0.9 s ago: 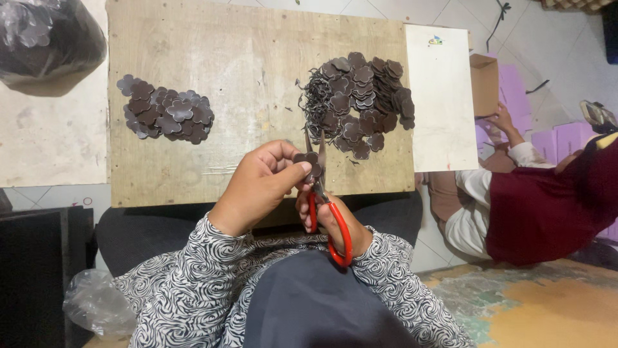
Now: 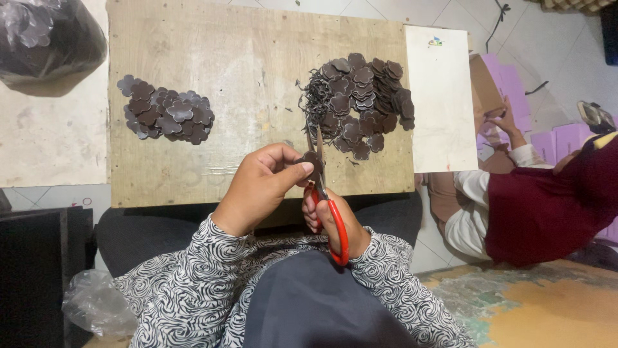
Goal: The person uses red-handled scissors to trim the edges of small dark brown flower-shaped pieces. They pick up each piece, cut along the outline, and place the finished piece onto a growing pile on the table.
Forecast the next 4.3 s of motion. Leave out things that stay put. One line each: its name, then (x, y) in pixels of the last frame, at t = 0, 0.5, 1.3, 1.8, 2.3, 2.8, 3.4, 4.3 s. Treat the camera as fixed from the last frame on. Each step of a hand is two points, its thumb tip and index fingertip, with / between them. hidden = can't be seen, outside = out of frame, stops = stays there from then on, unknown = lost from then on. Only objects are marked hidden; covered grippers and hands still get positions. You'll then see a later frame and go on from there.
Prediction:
dark brown flower-shaped piece: (309, 164) (304, 164) (293, 160) (287, 156) (291, 160) (287, 158) stops
left hand: (306, 167)/(305, 168) (300, 165)/(300, 164) (291, 157)/(292, 157) (290, 156)/(290, 156) (293, 160)/(292, 164) (292, 158)/(293, 160) (291, 158)/(291, 164) (288, 160)/(289, 164)

